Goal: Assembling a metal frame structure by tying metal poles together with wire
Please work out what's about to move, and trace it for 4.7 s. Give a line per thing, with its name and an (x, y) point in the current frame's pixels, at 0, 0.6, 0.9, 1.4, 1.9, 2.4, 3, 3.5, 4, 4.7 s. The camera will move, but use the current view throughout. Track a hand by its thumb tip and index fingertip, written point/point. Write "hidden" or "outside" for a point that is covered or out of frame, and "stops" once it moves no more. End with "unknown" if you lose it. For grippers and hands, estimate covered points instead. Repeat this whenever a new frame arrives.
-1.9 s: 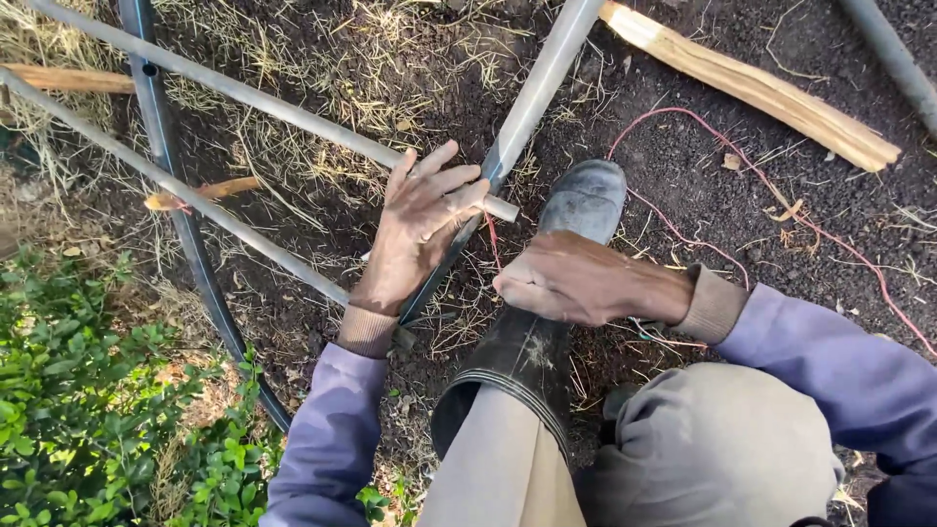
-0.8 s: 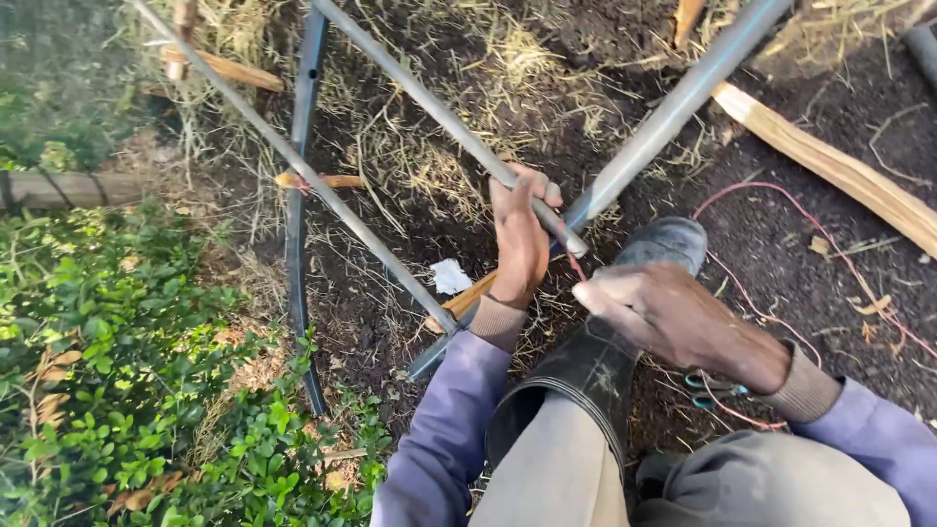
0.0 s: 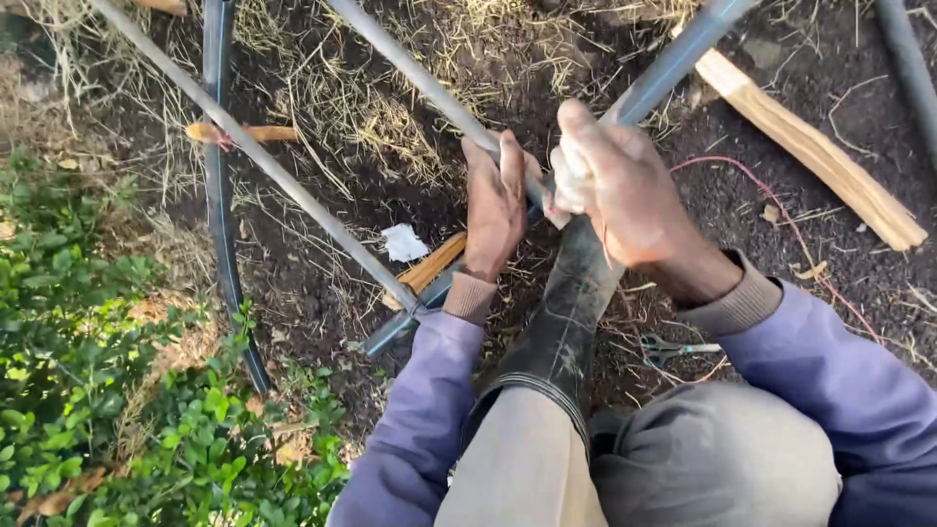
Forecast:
red tying wire: (754, 179) (588, 212) (588, 242) (581, 264) (692, 153) (667, 230) (736, 158) (714, 151) (728, 158) (709, 245)
thin gray metal pole: (425, 85) (398, 72) (396, 66) (409, 80) (417, 78) (424, 91) (409, 76) (411, 69) (367, 67) (374, 78)
left hand: (506, 138)/(516, 143) (506, 143)/(513, 151) (508, 146)/(509, 149) (523, 149)/(541, 171) (529, 144)/(561, 183) (544, 155)/(566, 177) (552, 165)/(556, 142) (551, 159)/(549, 144) (545, 168)/(554, 172) (544, 168)/(555, 188)
right hand: (576, 112)/(598, 178) (492, 79)/(516, 116) (501, 122)/(503, 137) (539, 101)/(552, 101) (594, 242)/(594, 240) (563, 260)/(550, 251) (512, 128)/(514, 144) (524, 122)/(533, 131) (553, 105)/(558, 116) (814, 325)/(863, 335)

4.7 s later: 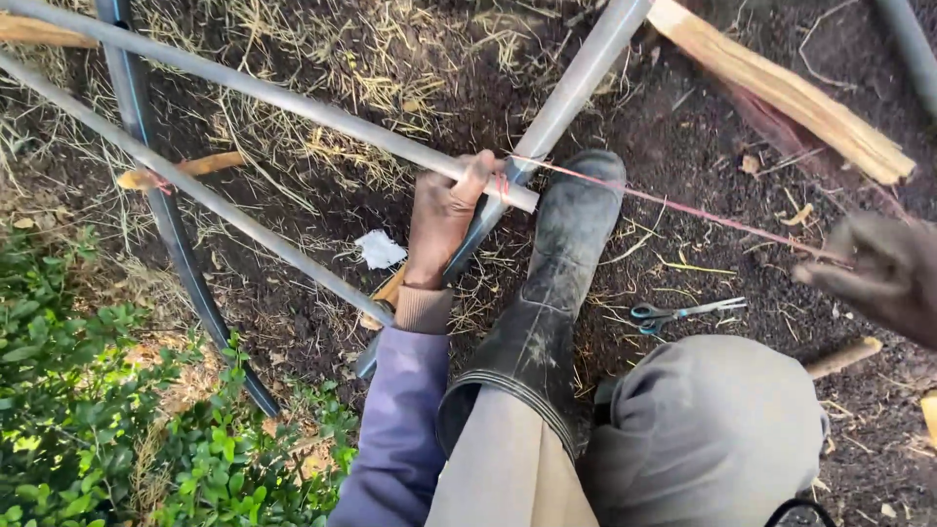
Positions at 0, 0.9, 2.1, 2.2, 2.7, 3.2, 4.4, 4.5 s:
red tying wire: (681, 208) (722, 66) (686, 69) (678, 59) (702, 93) (700, 99) (511, 161) (509, 174)
thin gray metal pole: (278, 98) (300, 100) (298, 80) (304, 88) (268, 71) (281, 86) (290, 105) (290, 105)
left hand: (488, 164)/(506, 180) (497, 161)/(510, 190) (488, 161)/(498, 186) (491, 157)/(502, 185) (485, 160)/(491, 170) (480, 157)/(498, 180) (544, 257)/(536, 273) (558, 277)/(547, 284)
right hand: (797, 278)/(848, 281) (766, 194)/(767, 169) (477, 94)/(484, 123) (482, 93)/(487, 116) (467, 93)/(483, 105) (463, 77)/(500, 73) (534, 245)/(504, 246) (539, 237)/(504, 242)

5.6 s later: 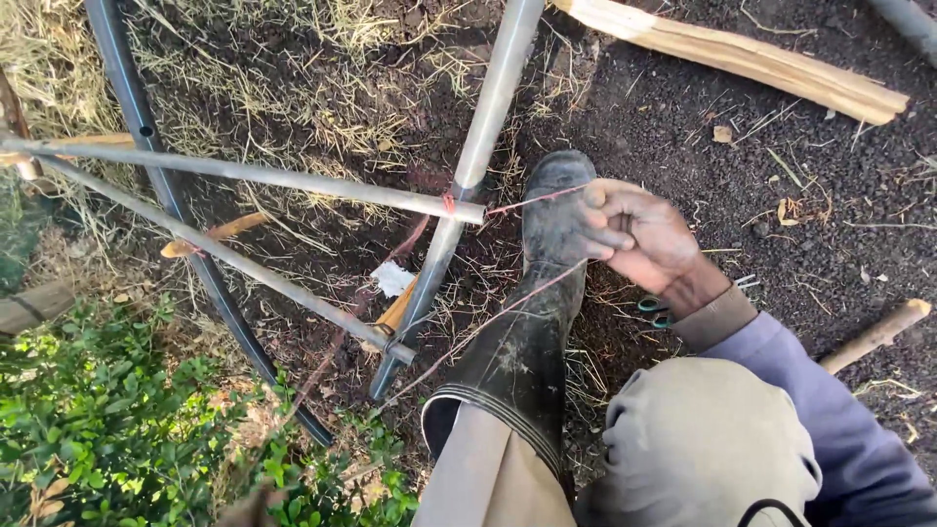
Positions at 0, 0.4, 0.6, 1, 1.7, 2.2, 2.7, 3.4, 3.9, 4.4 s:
red tying wire: (534, 201) (584, 163) (568, 156) (543, 142) (565, 210) (563, 213) (534, 121) (444, 165) (639, 109) (657, 103)
thin gray metal pole: (249, 174) (249, 174) (249, 174) (250, 161) (246, 145) (250, 147) (250, 160) (261, 154) (248, 148) (239, 149)
right hand: (597, 199)/(611, 209) (667, 95)/(696, 123) (642, 74)/(672, 117) (600, 63)/(605, 89) (533, 45)/(539, 50) (526, 63)/(563, 72) (456, 226)/(469, 200) (482, 181)/(463, 189) outside/(935, 94) (874, 286)/(859, 238)

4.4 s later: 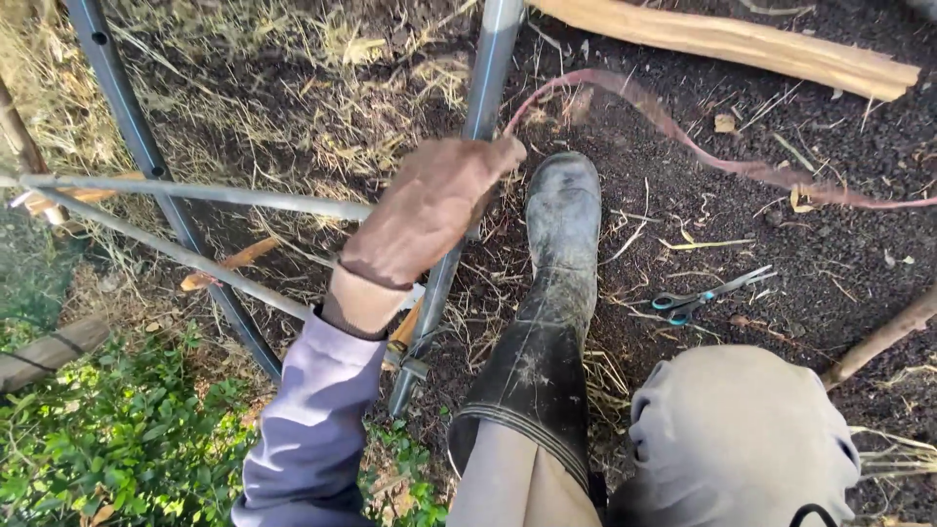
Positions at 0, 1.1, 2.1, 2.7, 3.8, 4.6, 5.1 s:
red tying wire: (651, 110) (640, 150) (632, 141) (611, 149) (519, 293) (516, 300) (505, 224)
thin gray metal pole: (242, 196) (244, 193) (242, 145) (248, 157) (245, 159) (223, 135) (230, 145)
left hand: (498, 173)/(513, 161) (422, 214)/(425, 196) (423, 209)/(462, 198) (409, 235)/(409, 287) (445, 207)/(458, 186) (423, 227)/(468, 202) (429, 254)/(442, 238)
right hand: (890, 297)/(872, 245) (503, 191)/(500, 188) (457, 179)/(458, 188) (512, 240)/(512, 239) (472, 183)/(501, 194) (465, 165)/(469, 179) (574, 211)/(617, 221)

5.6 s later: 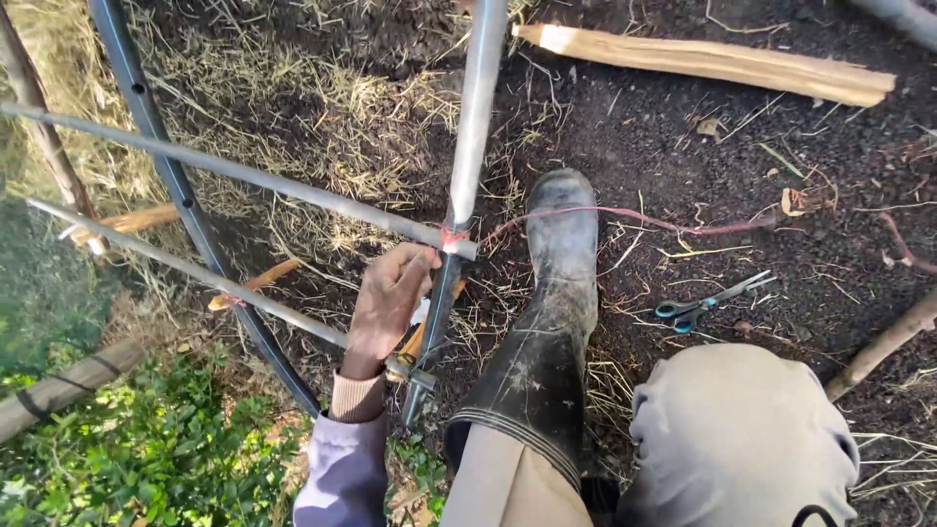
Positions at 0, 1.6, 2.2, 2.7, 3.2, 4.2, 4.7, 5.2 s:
red tying wire: (630, 215) (605, 195) (463, 132) (441, 170) (444, 197) (598, 285) (661, 321) (656, 291)
left hand: (427, 252)/(440, 262) (410, 266)/(418, 257) (411, 269)/(418, 264) (411, 264)/(421, 267) (418, 271)/(414, 261) (450, 235)/(454, 241) (466, 268)/(471, 243) (484, 285)/(479, 287)
right hand: (786, 257)/(799, 249) (822, 249)/(784, 228) (446, 223)/(430, 215) (499, 213)/(496, 200) (449, 263)/(437, 245) unknown

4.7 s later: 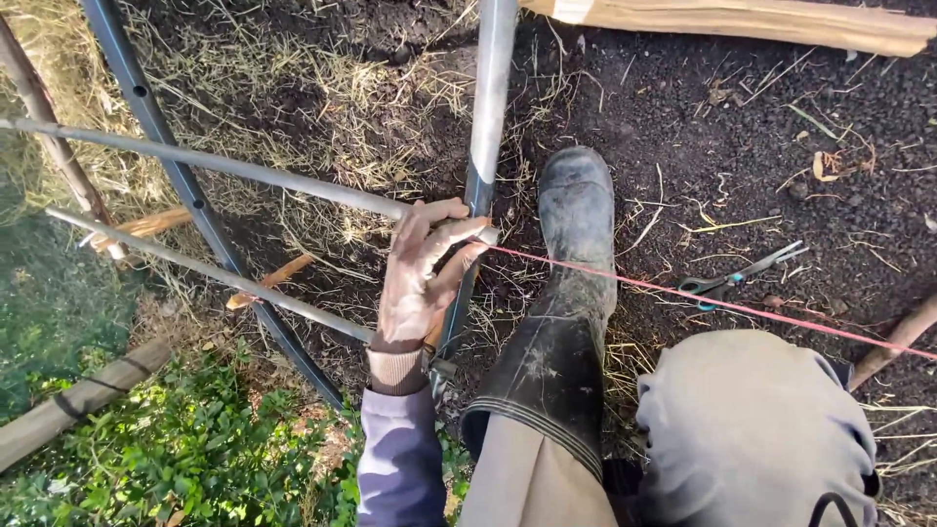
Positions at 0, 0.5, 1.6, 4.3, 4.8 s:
red tying wire: (688, 296) (686, 262) (493, 269) hidden hidden
thin gray metal pole: (249, 171) (245, 167) (245, 167) (258, 189) (248, 189)
left hand: (481, 250)/(485, 222) (500, 266)/(495, 268) (403, 272)/(407, 250) (465, 256)/(456, 228) (477, 256)/(461, 222)

